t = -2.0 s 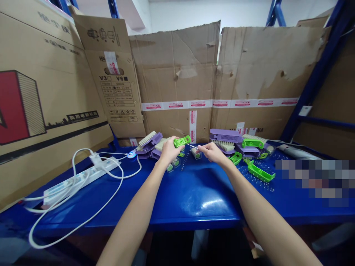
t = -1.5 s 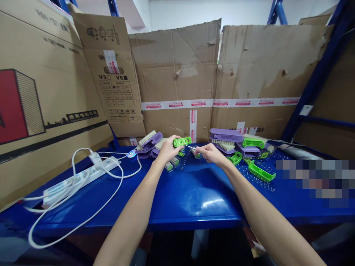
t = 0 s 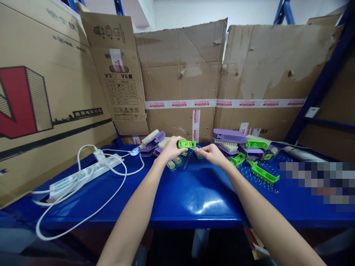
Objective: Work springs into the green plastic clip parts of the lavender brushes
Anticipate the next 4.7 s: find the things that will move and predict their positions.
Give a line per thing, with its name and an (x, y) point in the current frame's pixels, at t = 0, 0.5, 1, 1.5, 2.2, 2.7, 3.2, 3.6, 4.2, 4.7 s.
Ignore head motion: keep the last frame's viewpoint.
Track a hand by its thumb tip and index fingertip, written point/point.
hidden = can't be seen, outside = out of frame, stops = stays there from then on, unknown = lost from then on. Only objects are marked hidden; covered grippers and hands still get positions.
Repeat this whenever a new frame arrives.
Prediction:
left hand: (187, 150)/(187, 142) (187, 146)/(185, 140) (186, 145)/(184, 140) (187, 147)/(186, 141) (189, 150)/(188, 142) (189, 149)/(187, 140) (190, 149)/(186, 144) (189, 143)/(185, 138) stops
right hand: (196, 150)/(198, 157) (196, 147)/(198, 156) (197, 147)/(201, 157) (196, 148)/(202, 158) (196, 149)/(197, 156) (198, 148)/(197, 153) (201, 148)/(202, 155) (199, 145)/(197, 151) stops

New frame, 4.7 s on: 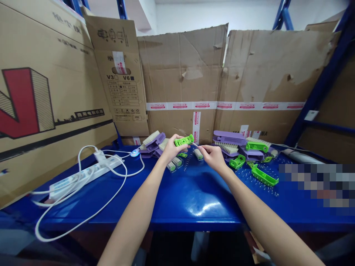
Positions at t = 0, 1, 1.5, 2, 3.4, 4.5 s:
left hand: (190, 146)/(184, 140) (184, 142)/(182, 135) (181, 141)/(182, 135) (182, 139)/(182, 139) (180, 139)/(183, 139) (176, 130)/(178, 136)

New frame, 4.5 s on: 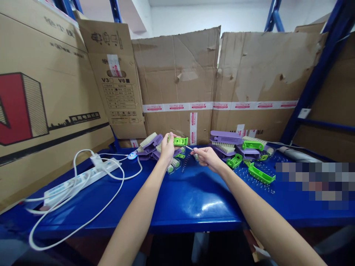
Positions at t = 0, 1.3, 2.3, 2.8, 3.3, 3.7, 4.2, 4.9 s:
green plastic clip housing: (180, 141) (182, 146) (184, 148) (184, 146) (182, 144) (182, 141) (183, 142) (184, 153)
thin metal screwdriver: (192, 149) (194, 152) (195, 153) (197, 151) (195, 151) (193, 149) (195, 147) (199, 142)
left hand: (173, 131)/(175, 138) (188, 153)/(183, 145) (188, 155)/(184, 147) (187, 154)/(186, 145) (188, 151)/(184, 143) (186, 146)/(181, 141) (189, 145)/(186, 144) (177, 153)/(186, 149)
right hand: (193, 148)/(192, 155) (194, 152)/(191, 154) (193, 154)/(192, 156) (196, 152)/(194, 153) (196, 151)/(194, 155) (193, 149)/(190, 153) (194, 147)/(191, 152) (202, 144)/(199, 145)

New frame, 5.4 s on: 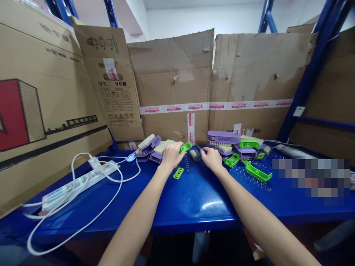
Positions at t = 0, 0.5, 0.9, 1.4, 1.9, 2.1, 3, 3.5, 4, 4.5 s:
green plastic clip housing: (185, 147) (184, 143) (185, 142) (185, 143) (198, 164) (198, 164) (192, 157) (184, 154) stops
small beige roller with green end: (194, 155) (194, 155) (194, 155) (194, 155) (194, 155) (194, 155) (195, 151) (202, 150) stops
left hand: (184, 152)/(183, 147) (186, 148)/(184, 150) (186, 147)/(184, 144) (186, 148)/(184, 147) (200, 168)/(199, 164) (199, 172)/(199, 166) (190, 165)/(190, 163) (190, 165)/(185, 160) stops
right hand: (202, 150)/(201, 150) (203, 151)/(202, 151) (203, 151)/(201, 151) (203, 153)/(202, 152) (206, 154)/(204, 154) (206, 154)/(205, 154) (203, 154)/(199, 152) (208, 150)/(206, 149) (205, 156)/(207, 151) (209, 157)/(210, 154)

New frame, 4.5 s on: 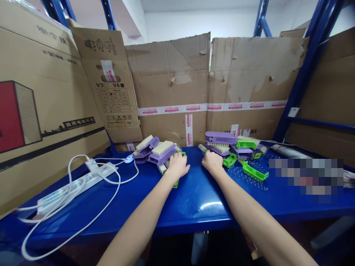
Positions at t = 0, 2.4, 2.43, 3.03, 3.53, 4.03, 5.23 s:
lavender brush with cream bristles: (249, 140) (272, 120) (272, 117) (183, 145) (180, 148) (170, 140) (183, 145)
clear plastic cap: hidden hidden hidden (178, 146) (185, 150) (188, 154) (194, 160)
cream roller with green end: hidden hidden hidden hidden (187, 146) (183, 140) (195, 147)
left hand: (189, 165)/(185, 160) (189, 155)/(187, 149) (189, 154)/(187, 147) (176, 152)/(183, 138) (176, 152)/(185, 142) (166, 144)/(169, 132) (180, 149)/(183, 134)
right hand: (207, 157)/(208, 155) (264, 123)/(285, 117) (264, 123)/(285, 117) (183, 154)/(185, 136) (185, 159)/(188, 141) (191, 153)/(194, 146) (207, 153)/(205, 151)

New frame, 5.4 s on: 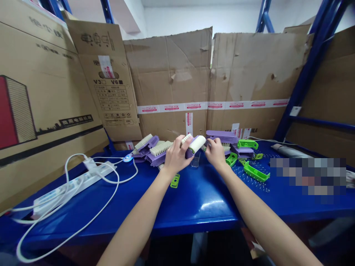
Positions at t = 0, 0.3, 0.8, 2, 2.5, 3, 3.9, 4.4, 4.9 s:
thin metal screwdriver: (206, 143) (204, 138) (204, 137) (198, 140) (197, 148) (197, 147) (192, 150) (199, 145) (203, 146)
cream roller with green end: (197, 144) (196, 145) (190, 142) (184, 144) (179, 147) (179, 147) (180, 147) (186, 150) (181, 149)
left hand: (191, 151)/(191, 137) (195, 154)/(190, 142) (190, 148)/(188, 140) (185, 148)/(183, 141) (182, 149)/(179, 142) (182, 150)/(179, 143) (181, 150)/(180, 143) (189, 154)/(187, 148) (185, 151)/(180, 146)
right hand: (209, 145)/(206, 140) (208, 144)/(204, 139) (208, 142)/(205, 137) (205, 139)/(202, 144) (199, 144)/(201, 152) (199, 144)/(200, 151) (192, 151)/(193, 157) (199, 145)/(198, 151) (202, 146)/(203, 150)

